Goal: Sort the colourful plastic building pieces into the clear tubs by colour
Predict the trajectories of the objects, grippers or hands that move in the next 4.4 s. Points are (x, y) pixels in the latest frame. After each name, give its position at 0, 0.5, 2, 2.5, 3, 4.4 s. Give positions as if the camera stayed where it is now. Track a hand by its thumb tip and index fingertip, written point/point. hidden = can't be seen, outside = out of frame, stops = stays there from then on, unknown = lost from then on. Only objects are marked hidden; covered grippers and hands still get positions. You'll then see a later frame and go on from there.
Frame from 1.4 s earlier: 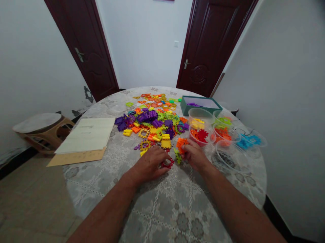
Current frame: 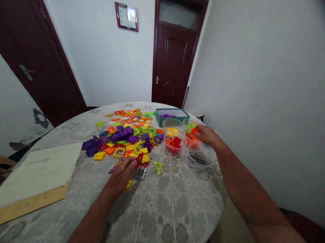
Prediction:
red gear ring: (139, 159) (142, 160) (132, 169) stops
yellow tube block: (129, 184) (129, 184) (129, 184) (129, 184) (129, 187) (124, 196)
yellow tube block: hidden hidden (124, 176) (123, 175) hidden (129, 187)
left hand: (138, 160)/(140, 163) (139, 161)/(142, 163) (118, 167)/(123, 162) (120, 180)/(123, 169) (132, 191)/(132, 183) (137, 157)/(139, 161)
right hand: (197, 133)/(194, 131) (190, 136)/(186, 134) (157, 168)/(159, 165) (156, 170)/(155, 165) (157, 164)/(153, 162) (154, 155)/(151, 154)

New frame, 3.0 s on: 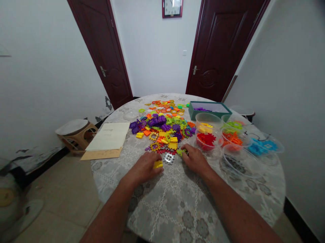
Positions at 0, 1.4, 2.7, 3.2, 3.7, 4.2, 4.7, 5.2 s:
yellow square gear piece: (173, 146) (173, 146) (173, 146) (173, 146) (172, 146) (171, 153) (168, 145) (171, 148)
left hand: (161, 168)/(161, 162) (168, 142)/(168, 145) (161, 141)/(164, 137) (165, 145)/(169, 141) (164, 147)/(167, 145) (162, 153)/(171, 146) (164, 145)/(165, 143) (147, 136)/(148, 137)
right hand: (184, 153)/(181, 150) (183, 144)/(180, 143) (224, 125)/(221, 123) (174, 146)/(172, 147) (176, 151)/(174, 150) (175, 154)/(174, 156) (173, 148)/(174, 149) (174, 148)/(175, 150)

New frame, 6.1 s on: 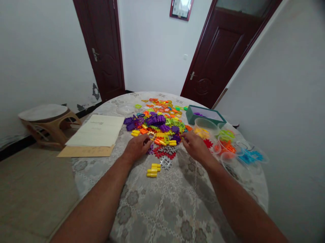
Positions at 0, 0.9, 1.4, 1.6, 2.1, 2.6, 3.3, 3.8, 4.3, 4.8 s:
yellow tube block: (152, 173) (152, 173) (153, 182) (160, 179) (207, 123) (204, 129) hidden hidden hidden hidden
yellow tube block: (173, 143) hidden hidden hidden hidden hidden (160, 140) (164, 151) (162, 151) (164, 168)
orange tube block: (159, 142) (159, 142) (159, 142) (159, 142) (159, 142) (159, 142) (159, 142) (161, 144) (161, 143) (152, 137)
left hand: (152, 141)/(151, 142) (149, 139)/(150, 140) (149, 139)/(150, 141) (149, 139)/(150, 140) (153, 142)/(153, 144) (154, 144)/(154, 145) (154, 146)/(155, 146) (157, 148)/(159, 138) (159, 146)/(160, 145) (154, 139)/(153, 139)
right hand: (184, 139)/(181, 136) (160, 174)/(157, 172) (153, 190)/(149, 186) (162, 182)/(158, 178) (210, 124)/(207, 122) (210, 126)/(206, 121) (163, 145)/(164, 144) (167, 147)/(167, 152) (163, 149)/(164, 151) (163, 168)/(165, 170)

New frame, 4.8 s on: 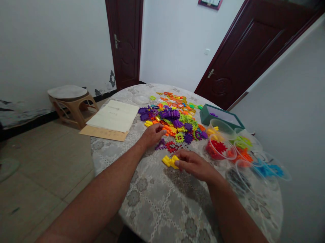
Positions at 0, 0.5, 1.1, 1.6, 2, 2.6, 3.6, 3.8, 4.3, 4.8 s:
yellow tube block: (167, 161) (164, 168) (162, 169) (162, 172) (176, 162) (218, 128) hidden hidden hidden hidden
yellow tube block: (175, 162) (167, 163) (170, 167) (170, 170) (185, 164) (222, 131) hidden hidden hidden hidden
orange tube block: (165, 130) (167, 132) (167, 133) (167, 133) (167, 134) (169, 134) (241, 142) (246, 149) hidden hidden
grey gear piece: (182, 146) (182, 146) (182, 146) (182, 146) (182, 146) (182, 146) (182, 146) (182, 146) (182, 146) (190, 148)
left hand: (167, 132)/(166, 132) (167, 134)/(166, 134) (168, 134)/(167, 134) (168, 135)/(167, 134) (169, 135)/(167, 134) (169, 136)/(168, 135) (167, 138)/(169, 135) (169, 142)/(171, 138) (175, 151)/(177, 147) (175, 147)/(179, 141)
right hand: (174, 162)/(175, 164) (164, 173)/(165, 169) (161, 177)/(164, 169) (164, 179)/(165, 169) (180, 167)/(181, 163) (228, 125)/(224, 122) (244, 145)/(242, 143) (251, 150)/(250, 147) (189, 153)/(188, 146) (193, 155)/(194, 145)

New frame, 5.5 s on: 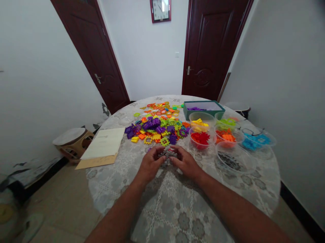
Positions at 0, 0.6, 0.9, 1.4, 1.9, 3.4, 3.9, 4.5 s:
red gear ring: (158, 153) (158, 153) (158, 153) (158, 153) (158, 153) (158, 150) (164, 155) (172, 151)
grey square gear piece: (167, 164) (166, 165) (160, 161) (166, 159) (173, 151) (225, 160) hidden hidden
grey gear piece: (170, 154) (179, 149) (177, 153) (170, 156) (179, 149) (227, 161) hidden hidden
red gear piece: (168, 154) (168, 154) (168, 154) (168, 154) (168, 154) (171, 150) (169, 156) (176, 150)
left hand: (165, 157)/(164, 149) (165, 172)/(164, 170) (160, 166)/(160, 167) (160, 160)/(163, 167) (155, 149)/(155, 150) (159, 156)/(156, 148) (166, 162)/(163, 151) (149, 157)/(147, 150)
right hand: (171, 159)/(169, 149) (178, 151)/(178, 152) (177, 154)/(178, 155) (173, 159)/(173, 160) (180, 153)/(178, 149) (171, 154)/(171, 146) (167, 161)/(164, 150) (171, 154)/(172, 152)

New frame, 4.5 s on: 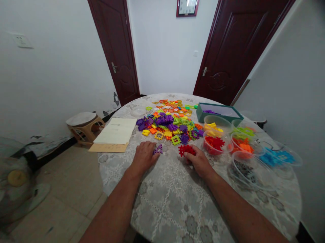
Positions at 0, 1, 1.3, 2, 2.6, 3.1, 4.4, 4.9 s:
red gear ring: (185, 151) (215, 137) (214, 140) hidden hidden hidden hidden hidden
red gear piece: (190, 151) (218, 136) (216, 140) hidden hidden hidden hidden hidden
purple triangle piece: (158, 149) (163, 147) (165, 145) (174, 153) (190, 151) (190, 149) (188, 154) (206, 125)
purple gear piece: (184, 139) (184, 139) (184, 139) (184, 139) (184, 139) (185, 137) (181, 154) (205, 126)
left hand: (159, 152)/(158, 144) (160, 149)/(160, 149) (162, 148)/(163, 146) (172, 155)/(175, 152) (180, 143)/(183, 135) (183, 141)/(183, 139) (173, 148)/(173, 142) (173, 150)/(172, 145)
right hand: (184, 153)/(185, 152) (220, 141)/(216, 133) (222, 142)/(219, 138) (179, 156)/(175, 151) (193, 150)/(190, 151) (194, 149)/(191, 149) (186, 157)/(184, 156) (208, 126)/(209, 126)

